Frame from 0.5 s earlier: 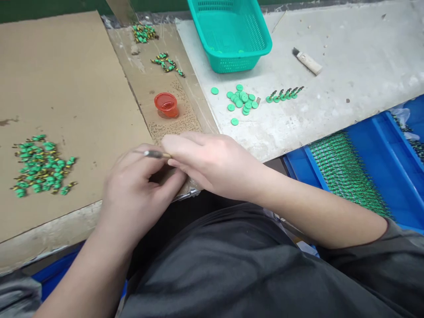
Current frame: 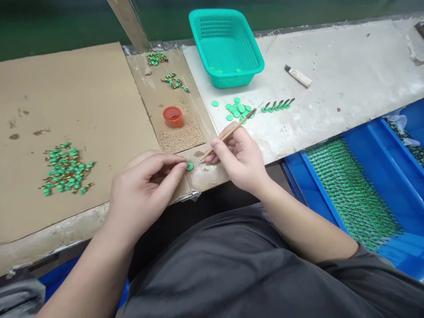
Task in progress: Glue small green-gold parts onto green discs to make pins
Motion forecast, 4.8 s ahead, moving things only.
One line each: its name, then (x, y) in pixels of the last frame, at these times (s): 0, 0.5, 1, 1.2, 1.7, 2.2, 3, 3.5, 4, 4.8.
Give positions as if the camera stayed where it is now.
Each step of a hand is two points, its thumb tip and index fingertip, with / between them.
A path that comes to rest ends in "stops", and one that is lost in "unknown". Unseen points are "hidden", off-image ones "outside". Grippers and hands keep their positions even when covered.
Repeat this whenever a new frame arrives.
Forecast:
wooden needle-tipped glue applicator: (229, 134) (223, 142) (223, 143) (218, 145) (221, 137) (206, 137) (216, 144) (210, 145) (206, 149) (233, 144)
green-gold pin with disc base: (189, 166) (157, 196) (145, 221) (177, 175) (191, 167) stops
left hand: (181, 165)/(184, 167) (139, 184)/(141, 198) (102, 204)/(116, 226) (158, 173)/(169, 178) (187, 172)/(192, 167) (187, 170)/(192, 170) (183, 171)/(188, 172) (183, 171)/(188, 175) (183, 171)/(187, 175) (184, 169)/(186, 169)
right hand: (205, 139)/(218, 147) (201, 146)/(215, 154) (199, 149)/(214, 155) (195, 155)/(209, 158) (196, 162)/(205, 173) (185, 164)/(196, 174) (190, 165)/(200, 176) (184, 167)/(190, 175) (183, 168)/(190, 177) (199, 158)/(212, 164)

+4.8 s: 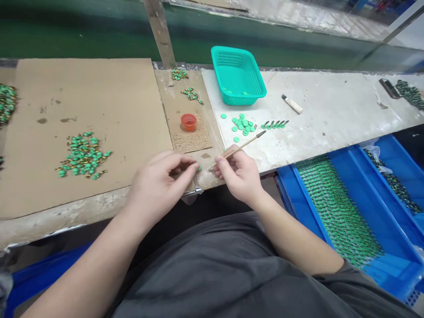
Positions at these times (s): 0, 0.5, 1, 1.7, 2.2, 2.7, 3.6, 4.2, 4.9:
wooden needle-tipped glue applicator: (238, 148) (238, 150) (260, 180) (285, 181) (302, 183) (288, 198) (255, 136) (210, 81) (202, 99)
green-gold pin with disc base: (199, 168) (186, 178) (237, 150) (272, 131) (278, 130) (283, 129) stops
green disc: hidden hidden hidden hidden hidden (259, 145) (259, 145) (188, 151) (195, 164)
left hand: (195, 166)/(194, 167) (191, 165)/(184, 176) unknown
right hand: (212, 156)/(218, 165) (213, 157)/(218, 170) (242, 186)/(240, 195) (273, 182)/(266, 190) (290, 185)/(286, 192) (286, 209)/(269, 181) (229, 132)/(218, 133) (183, 77)/(186, 97) (174, 107)/(191, 122)

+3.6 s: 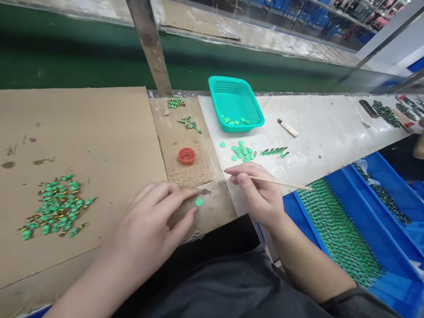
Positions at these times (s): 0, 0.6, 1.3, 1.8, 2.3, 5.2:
wooden needle-tipped glue applicator: (265, 180) (215, 122) (206, 138) (207, 134) (228, 154) (224, 199)
left hand: (194, 207)/(200, 197) (189, 226)/(202, 198) (189, 233)/(199, 210) (192, 230)/(196, 209) (193, 236)/(199, 215) unknown
right hand: (236, 174)/(225, 175) (187, 120)/(189, 135) (176, 147)/(193, 159) (176, 147)/(193, 157) (198, 159)/(206, 169) (194, 201)/(197, 205)

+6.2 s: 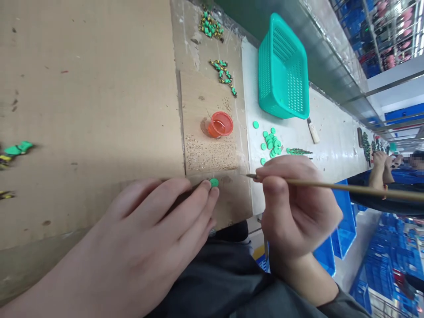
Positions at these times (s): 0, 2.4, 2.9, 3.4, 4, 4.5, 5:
wooden needle-tipped glue applicator: (318, 185) (279, 205) (277, 190) (306, 194) (301, 225) (274, 226) (277, 231)
green disc: hidden hidden (213, 181) (213, 180) (211, 190) (213, 196) (213, 196)
right hand: (261, 178)/(254, 176) (226, 191)/(227, 193) (229, 183)/(230, 191) (257, 182)/(251, 185) (279, 207)/(267, 202) (260, 208)/(245, 202) (262, 211)/(247, 210)

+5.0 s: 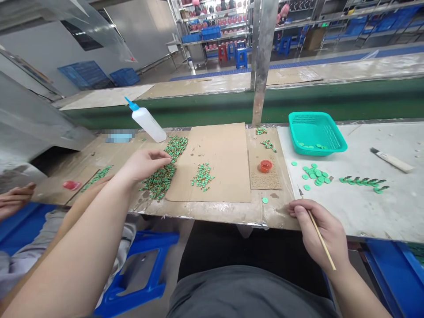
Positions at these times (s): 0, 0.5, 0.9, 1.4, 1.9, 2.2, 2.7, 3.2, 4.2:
wooden needle-tipped glue applicator: (315, 227) (314, 227) (279, 206) (302, 198) (306, 179) (306, 180) (303, 182) (285, 175) (274, 178)
green disc: (265, 200) (265, 200) (265, 196) (273, 194) (272, 196) (271, 196) (273, 195) (274, 196) hidden
small green-gold part: (173, 161) (217, 176) (245, 191) (265, 191) (269, 194) (268, 194) (270, 195) (271, 195) hidden
left hand: (171, 155)/(165, 159) (220, 171)/(208, 179) (247, 186)/(236, 191) (267, 188)/(259, 193) (267, 191)/(264, 192) stops
right hand: (294, 206)/(288, 210) (291, 202)/(285, 204) (267, 200)/(264, 199) (304, 195)/(287, 180) (297, 188)/(295, 189) (297, 189)/(296, 191) (290, 191)/(286, 193) (274, 187)/(270, 187) (272, 187)/(265, 189)

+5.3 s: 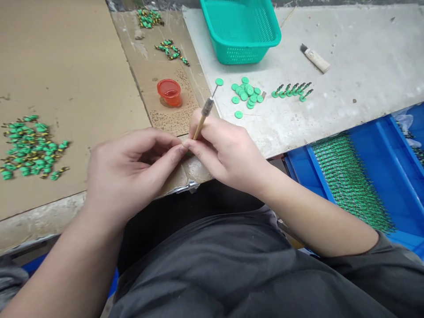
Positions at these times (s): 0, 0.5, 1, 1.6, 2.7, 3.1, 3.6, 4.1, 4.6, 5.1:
wooden needle-tipped glue applicator: (202, 120) (232, 120) (247, 136) (282, 156) (361, 161) (343, 159) (330, 141) (283, 120) (275, 118) (275, 128)
green disc: hidden (189, 149) (171, 171) (263, 113) (357, 140) (324, 130) (251, 142) (251, 142) (249, 142) hidden
small green-gold part: hidden (186, 149) (162, 159) (262, 102) (359, 121) (324, 120) (249, 139) (249, 140) (248, 141) hidden
left hand: (183, 148)/(183, 149) (181, 148)/(179, 151) (165, 150)/(146, 163) (272, 98)/(245, 110) (398, 91)/(326, 116) (342, 100)/(299, 118) (248, 138)/(241, 132) (246, 144)/(239, 146) (244, 144)/(240, 146) (242, 141)/(239, 147)
right hand: (183, 141)/(180, 146) (202, 131)/(206, 138) (222, 142)/(227, 151) (268, 158)/(262, 163) (338, 162)/(336, 168) (321, 162)/(317, 167) (299, 145)/(301, 152) (261, 133)/(260, 140) (258, 133)/(256, 140) (259, 134)/(252, 139)

